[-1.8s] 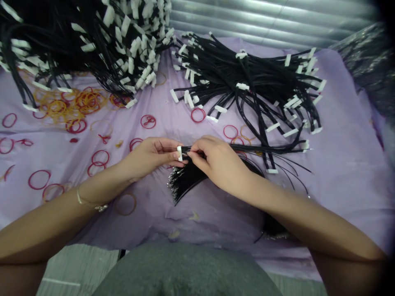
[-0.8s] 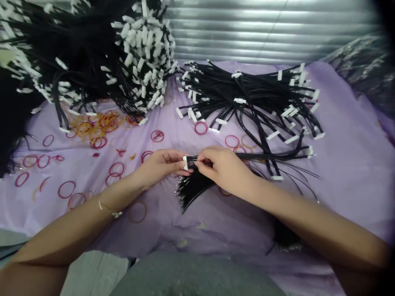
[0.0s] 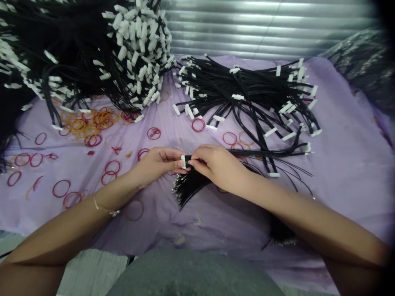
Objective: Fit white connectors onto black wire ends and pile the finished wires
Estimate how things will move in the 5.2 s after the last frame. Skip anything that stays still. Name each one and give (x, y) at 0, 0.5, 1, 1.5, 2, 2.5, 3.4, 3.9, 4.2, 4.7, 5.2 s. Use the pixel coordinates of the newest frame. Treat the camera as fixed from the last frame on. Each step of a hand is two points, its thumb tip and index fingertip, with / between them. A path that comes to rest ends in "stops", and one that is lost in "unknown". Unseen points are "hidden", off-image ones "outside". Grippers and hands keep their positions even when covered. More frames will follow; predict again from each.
black wire harness with white connectors: (247, 153) (248, 153) (251, 155) (273, 149) (268, 150) (258, 144) (256, 158) (258, 148) (261, 150) (262, 158) (233, 169)
left hand: (187, 164)/(191, 158) (189, 166)/(190, 161) (190, 159)/(190, 153) (196, 137)/(211, 139) (208, 121)/(210, 127) (196, 131)/(198, 132) (197, 141)/(199, 144) (196, 144)/(199, 144) (195, 142)/(195, 141) (199, 151)/(201, 146) (182, 170)/(183, 167)
right hand: (192, 162)/(193, 167) (189, 163)/(191, 166) (191, 166)/(192, 164) (226, 161)/(224, 128) (221, 142)/(219, 138) (204, 158)/(202, 161) (203, 164)/(203, 166) (204, 164)/(202, 166) (201, 162)/(197, 164) (197, 169)/(191, 169) (187, 189)/(186, 184)

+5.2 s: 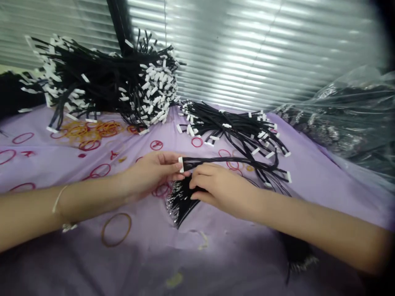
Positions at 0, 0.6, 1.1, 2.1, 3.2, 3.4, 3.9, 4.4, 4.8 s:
black wire harness with white connectors: (238, 161) (232, 159) (234, 162) (228, 159) (229, 166) stops
right hand: (190, 195)/(189, 191) (192, 187)/(188, 190) (193, 187)/(189, 193) (186, 199)/(184, 199) (203, 171)/(206, 178) (204, 171)/(207, 179) (200, 170)/(207, 180) (200, 171)/(205, 181) (198, 172)/(201, 182)

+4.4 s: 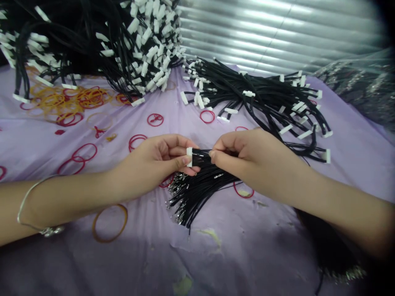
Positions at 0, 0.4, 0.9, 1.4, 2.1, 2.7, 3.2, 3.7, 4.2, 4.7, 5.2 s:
black wire harness with white connectors: (259, 152) (260, 150) (261, 151) (263, 148) (272, 146) (272, 146) (271, 148) (270, 149) (268, 151) (271, 148) (268, 151)
left hand: (196, 159)/(200, 154) (196, 159)/(200, 154) (196, 161)/(198, 155) (197, 162)/(200, 156) (202, 156)/(203, 152) (200, 156)/(201, 150) (202, 158)/(205, 152) (200, 167)/(203, 157) (199, 169)/(204, 161) (197, 153)/(202, 147) (201, 161)/(204, 153)
right hand: (212, 157)/(219, 170) (210, 157)/(214, 171) (209, 158)/(210, 169) (204, 157)/(205, 168) (211, 155)/(206, 158) (211, 152)/(204, 150) (209, 148)/(209, 152) (210, 152)/(213, 154) (206, 158)/(207, 161) (220, 155)/(217, 145) (210, 158)/(211, 158)

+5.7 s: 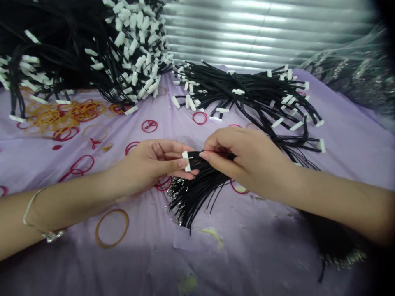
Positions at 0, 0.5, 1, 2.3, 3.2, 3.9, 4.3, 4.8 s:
left hand: (195, 163)/(200, 155) (196, 164)/(199, 156) (194, 158)/(197, 152) (195, 164)/(200, 157) (193, 159)/(196, 151) (195, 162)/(198, 154) (193, 159)/(197, 151) (190, 156)/(195, 148)
right hand: (205, 155)/(210, 159) (203, 155)/(208, 160) (217, 155)/(216, 161) (209, 162)/(208, 172) (206, 156)/(198, 160) (201, 156)/(204, 162) (201, 161)/(201, 163) (199, 190)/(196, 193)

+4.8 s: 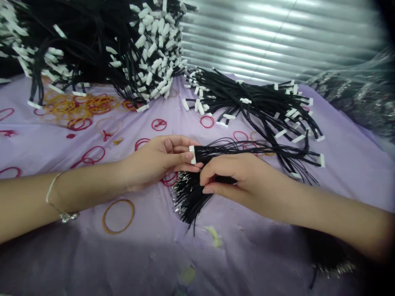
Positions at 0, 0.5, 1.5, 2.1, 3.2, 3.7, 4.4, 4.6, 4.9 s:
black wire harness with white connectors: (259, 149) (258, 150) (256, 154) (255, 150) (254, 153) stops
left hand: (196, 156)/(202, 149) (199, 158)/(203, 151) (198, 159)/(202, 152) (196, 157)/(202, 150) (199, 160)/(204, 153) (200, 160)/(204, 152) stops
right hand: (204, 188)/(200, 191) (219, 167)/(223, 174) (212, 175)/(211, 177) (211, 188)/(205, 191) (222, 162)/(226, 172) (221, 160)/(228, 170) (222, 162)/(228, 170) (222, 164)/(225, 171) (220, 162)/(222, 170)

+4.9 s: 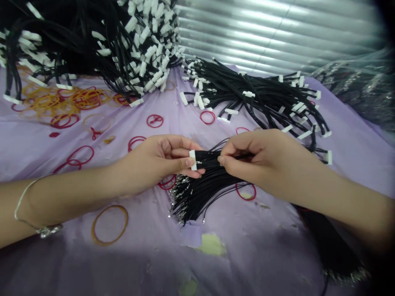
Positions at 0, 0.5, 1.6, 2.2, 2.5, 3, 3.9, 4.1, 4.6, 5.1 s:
black wire harness with white connectors: (262, 152) (265, 154) (291, 148) (312, 145) (292, 149) (273, 152) (329, 143) hidden outside outside
left hand: (202, 164)/(207, 155) (201, 160)/(206, 153) (204, 164)/(207, 152) (202, 155)/(205, 145) (201, 159)/(205, 150) (202, 163)/(206, 156) (208, 135)/(209, 126) (226, 124)/(225, 116) (228, 193)/(243, 164) unknown
right hand: (224, 162)/(226, 172) (210, 165)/(215, 166) (211, 159)/(208, 161) (219, 150)/(212, 150) (222, 164)/(221, 169) (211, 164)/(214, 173) (288, 144)/(264, 136) (374, 111)/(329, 91) (371, 155)/(351, 146) (268, 184)/(245, 156)

